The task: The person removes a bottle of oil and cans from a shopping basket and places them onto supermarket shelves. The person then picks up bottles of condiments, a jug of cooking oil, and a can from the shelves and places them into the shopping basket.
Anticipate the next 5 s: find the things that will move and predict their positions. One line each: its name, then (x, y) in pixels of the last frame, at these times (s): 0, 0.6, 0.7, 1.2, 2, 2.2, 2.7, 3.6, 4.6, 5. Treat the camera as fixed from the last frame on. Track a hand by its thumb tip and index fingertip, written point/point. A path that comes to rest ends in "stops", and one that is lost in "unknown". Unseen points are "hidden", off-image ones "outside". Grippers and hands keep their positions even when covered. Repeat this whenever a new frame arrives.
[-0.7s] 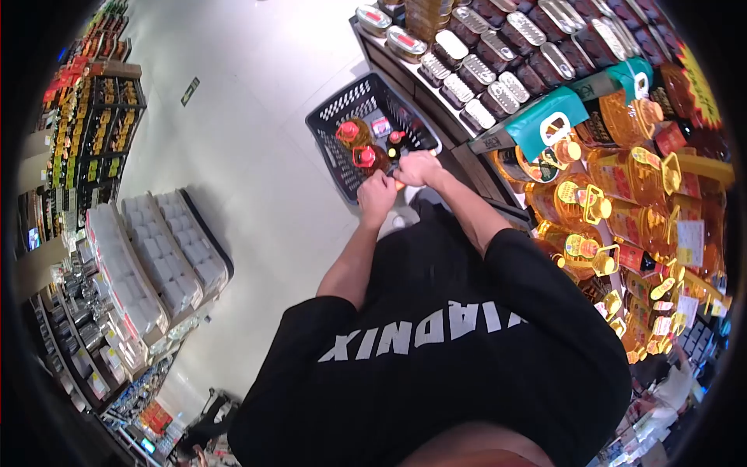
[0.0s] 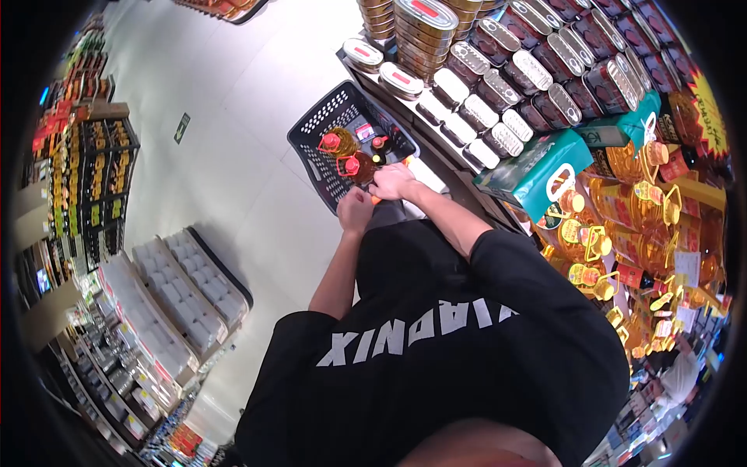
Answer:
black shopping basket with orange handle: (351, 146) (351, 148) (351, 148) (356, 149) (342, 137) (337, 133) (331, 128) stops
red, white and blue luncheon meat can: (498, 91) (498, 91) (498, 91) (498, 91) (498, 91) (498, 91) (498, 91) (502, 91) (526, 144) (524, 160)
left hand: (365, 191)/(363, 197) (375, 227)/(425, 196) (462, 394)/(508, 373) (650, 384)/(661, 384) (352, 181)/(350, 189) (347, 174)/(344, 181) (413, 94)/(412, 90) (482, 96)/(486, 74) (531, 121)/(531, 126) (526, 134)/(544, 156)
right hand: (373, 189)/(386, 187) (402, 172)/(411, 169) (401, 173)/(410, 169) (421, 183)/(420, 158) (380, 170)/(382, 167) (383, 162)/(384, 157) (421, 132)/(428, 134) (498, 102)/(520, 99) (560, 145)/(543, 151) (560, 164)/(543, 164)

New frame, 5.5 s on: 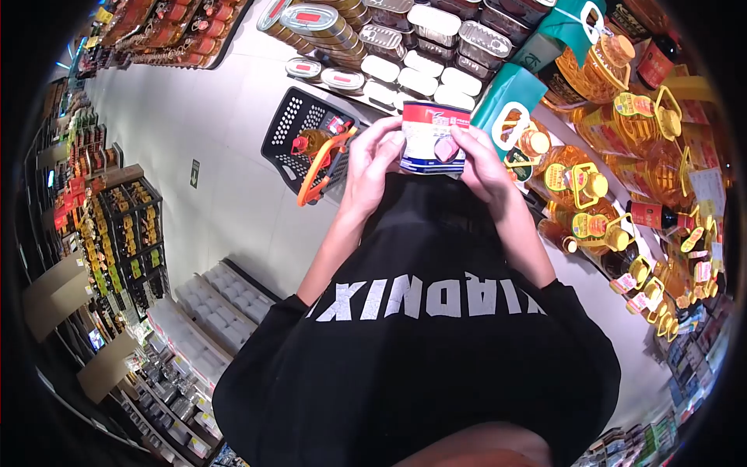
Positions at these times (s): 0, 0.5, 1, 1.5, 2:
red, white and blue luncheon meat can: (434, 139) (444, 144) (365, 156) (281, 146) (324, 129)
left hand: (399, 134)/(408, 122) (434, 158)/(420, 120) (349, 153)/(358, 151) (286, 150)/(273, 153) (322, 135)/(325, 134)
right hand: (453, 127)/(432, 123) (449, 157)/(452, 123) (367, 138)/(366, 140) (270, 141)/(277, 148) (322, 137)/(331, 130)

